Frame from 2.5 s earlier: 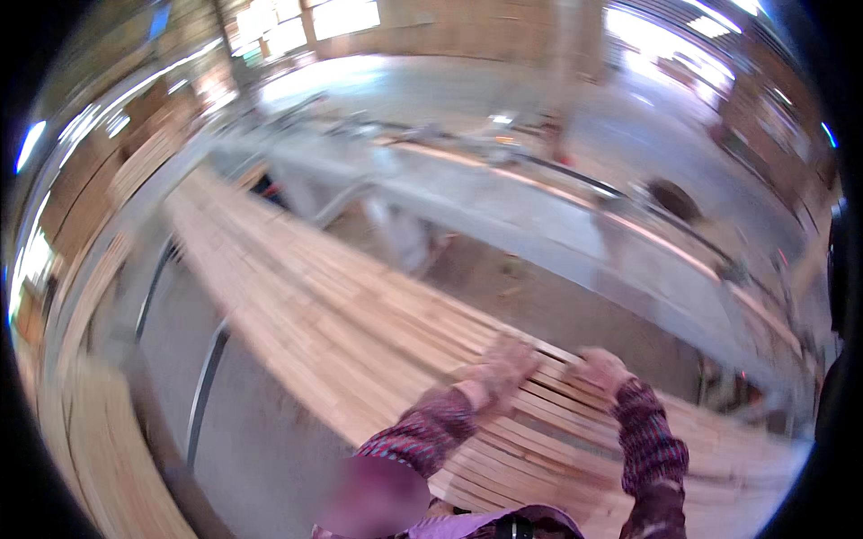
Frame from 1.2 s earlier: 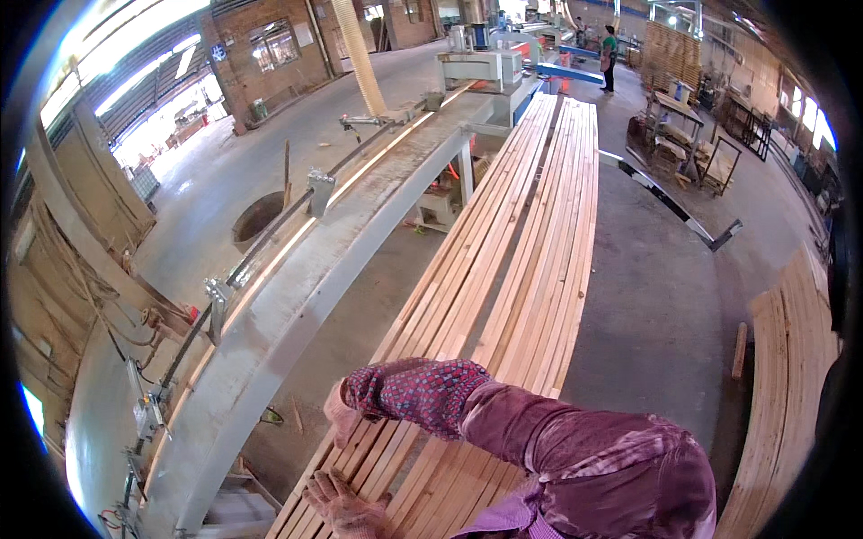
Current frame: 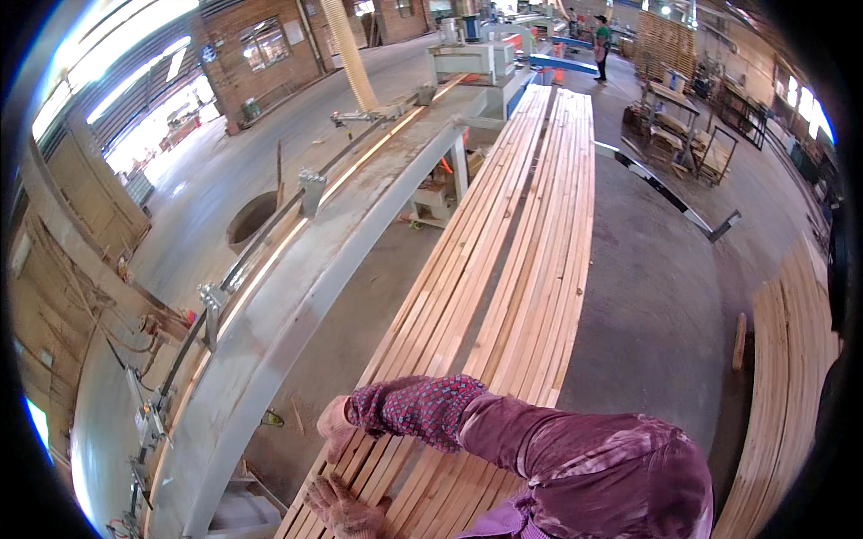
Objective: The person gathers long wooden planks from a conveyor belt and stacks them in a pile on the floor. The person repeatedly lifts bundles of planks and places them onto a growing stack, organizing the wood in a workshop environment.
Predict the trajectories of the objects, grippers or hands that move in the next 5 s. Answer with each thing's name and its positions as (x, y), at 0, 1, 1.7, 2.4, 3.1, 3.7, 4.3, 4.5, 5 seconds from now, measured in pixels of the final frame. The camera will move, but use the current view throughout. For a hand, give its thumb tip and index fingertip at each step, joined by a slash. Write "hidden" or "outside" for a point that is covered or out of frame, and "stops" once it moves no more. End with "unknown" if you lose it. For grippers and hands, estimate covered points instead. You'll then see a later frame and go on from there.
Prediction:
left hand: (384, 498)/(328, 470) (390, 494)/(339, 471) (390, 489)/(340, 464) (388, 485)/(341, 463) (387, 520)/(333, 500) (384, 512)/(330, 494) stops
right hand: (336, 461)/(341, 436) (323, 437)/(321, 424) (315, 423)/(336, 409) (341, 431)/(345, 422) (322, 473)/(336, 458) (329, 470)/(333, 463) (319, 471)/(335, 456) stops

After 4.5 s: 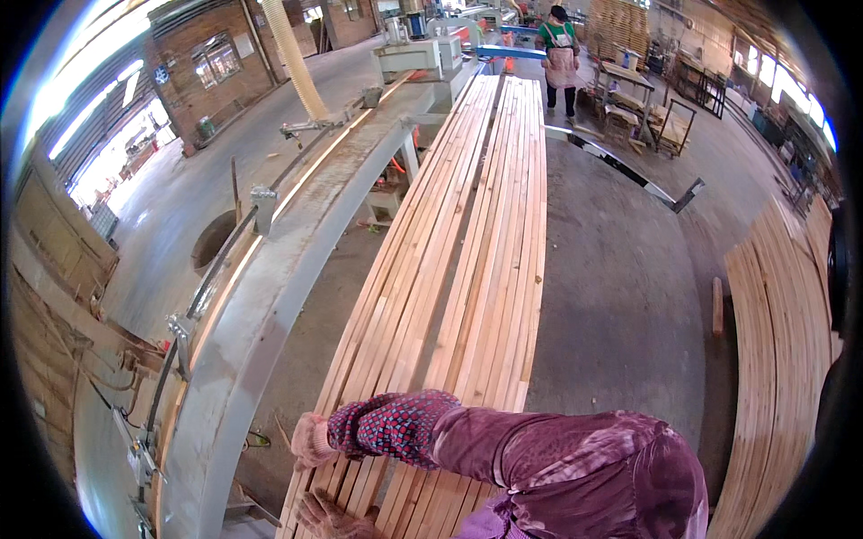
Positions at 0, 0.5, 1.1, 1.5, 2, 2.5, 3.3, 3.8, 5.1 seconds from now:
left hand: (369, 503)/(314, 485) (368, 504)/(314, 485) (369, 503)/(315, 484) (366, 504)/(314, 484) (370, 503)/(314, 482) (381, 501)/(319, 483) (376, 491)/(323, 472) (375, 493)/(326, 472) (376, 510)/(316, 488)
right hand: (303, 463)/(318, 446) (303, 460)/(318, 445) (304, 459)/(319, 443) (304, 460)/(317, 445) (304, 461)/(317, 445) (315, 453)/(325, 443) (299, 439)/(303, 427) (288, 430)/(297, 417) (301, 476)/(306, 459)

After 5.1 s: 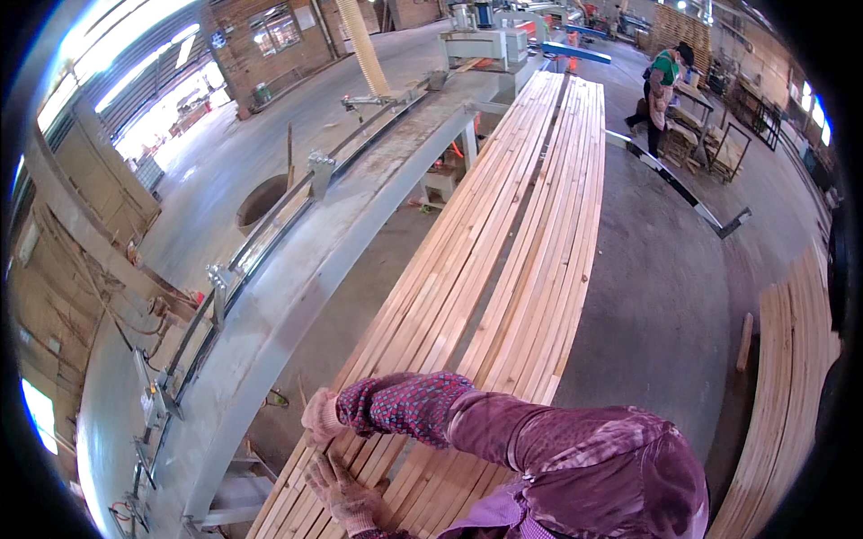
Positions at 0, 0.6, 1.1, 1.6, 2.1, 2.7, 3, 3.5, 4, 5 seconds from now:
left hand: (383, 485)/(327, 456) (382, 482)/(334, 461) (363, 526)/(315, 503) (351, 520)/(305, 495) outside (636, 518)/(642, 518) outside/(642, 538) outside unknown
right hand: (314, 443)/(321, 426) (322, 447)/(336, 421) (311, 483)/(319, 470) (303, 476)/(300, 457) outside/(370, 530) outside outside unknown

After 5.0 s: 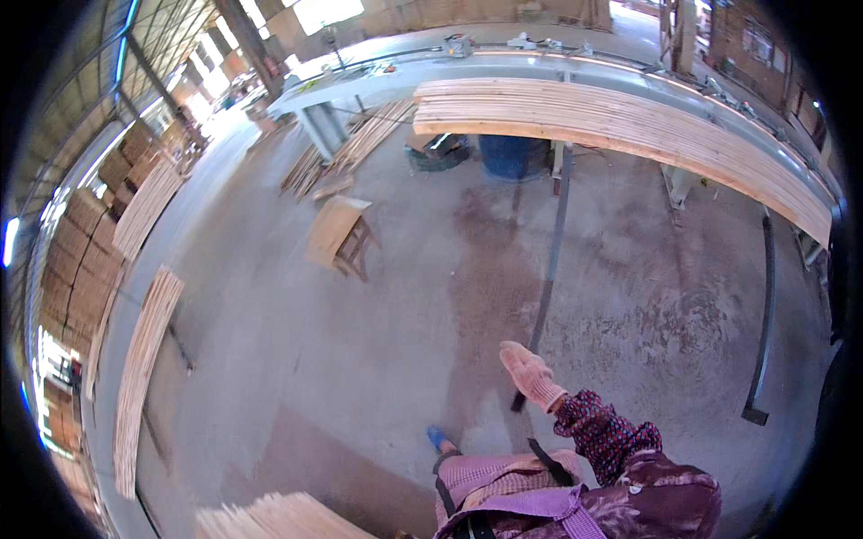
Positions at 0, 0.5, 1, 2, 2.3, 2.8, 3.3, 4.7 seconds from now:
bundle of long pale wooden planks: (661, 143) (661, 143) (661, 143) (541, 136) (536, 134) (529, 128) (518, 129) (568, 145)
bundle of narrow wooden planks: (661, 112) (661, 112) (661, 112) (515, 101) (516, 101) (518, 100) (759, 154) (759, 154)
left hand: (420, 509)/(416, 505) (322, 316)/(321, 315) (374, 177)/(381, 179) (468, 92)/(466, 102) (445, 92)/(443, 99) (452, 92)/(455, 91) (438, 125)/(444, 125) (484, 118)/(488, 141)
right hand: (505, 351)/(504, 345) (464, 281)/(460, 281) (469, 175)/(468, 182) (493, 147)/(500, 165) (492, 147)/(498, 161) (495, 142)/(497, 154) (474, 150)/(479, 161) (466, 150)/(472, 159)

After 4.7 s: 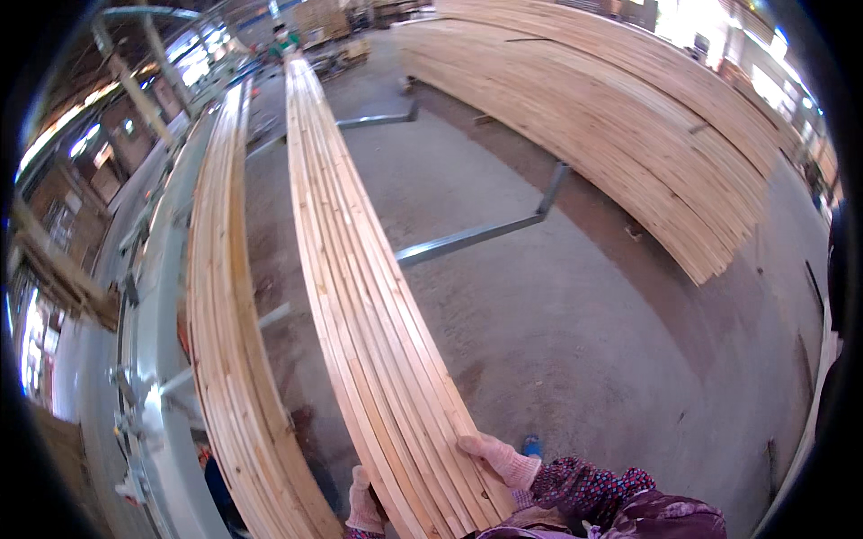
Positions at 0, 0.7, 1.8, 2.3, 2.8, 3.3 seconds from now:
bundle of long pale wooden planks: (357, 283) (560, 163) (695, 137) (701, 129) (700, 128) (708, 136)
left hand: (358, 469)/(381, 455) (665, 213)/(649, 205) (758, 161)/(750, 163) (756, 144)/(750, 148) (750, 155)/(748, 159) (739, 169)/(735, 173)
right hand: (463, 438)/(448, 439) (689, 209)/(670, 222) (755, 169)/(749, 177) (750, 159)/(745, 164) (746, 173)/(742, 176) (771, 178)/(764, 171)

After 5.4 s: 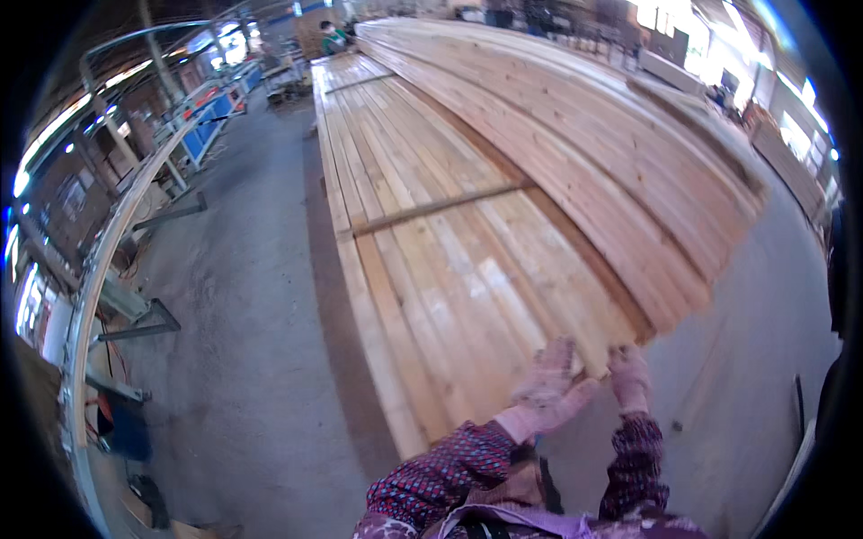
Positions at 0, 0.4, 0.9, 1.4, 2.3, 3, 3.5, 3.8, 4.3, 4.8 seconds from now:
bundle of narrow wooden planks: (108, 243) (108, 243) (108, 243) (108, 243) (108, 243) (77, 374) (77, 378) (76, 368) (79, 377) (70, 377)
long wooden plank: hidden hidden hidden hidden (65, 363) (75, 378) (73, 381) (71, 369) (71, 375) (67, 375)
left hand: (596, 384)/(570, 337) (292, 502)/(279, 491) (248, 513)/(246, 504) (204, 489)/(206, 484) (83, 428)/(82, 428) (85, 430)/(89, 432) (84, 442)/(88, 444) (89, 448)/(91, 447) (83, 439)/(90, 441) (76, 435)/(83, 438)
right hand: (615, 354)/(619, 348) (327, 418)/(344, 405) (225, 416)/(237, 406) (155, 431)/(162, 424) (101, 406)/(107, 410) (90, 404)/(98, 403) (89, 408)/(95, 397) (90, 408)/(97, 398) (89, 410)/(96, 401) (78, 417)/(81, 413)

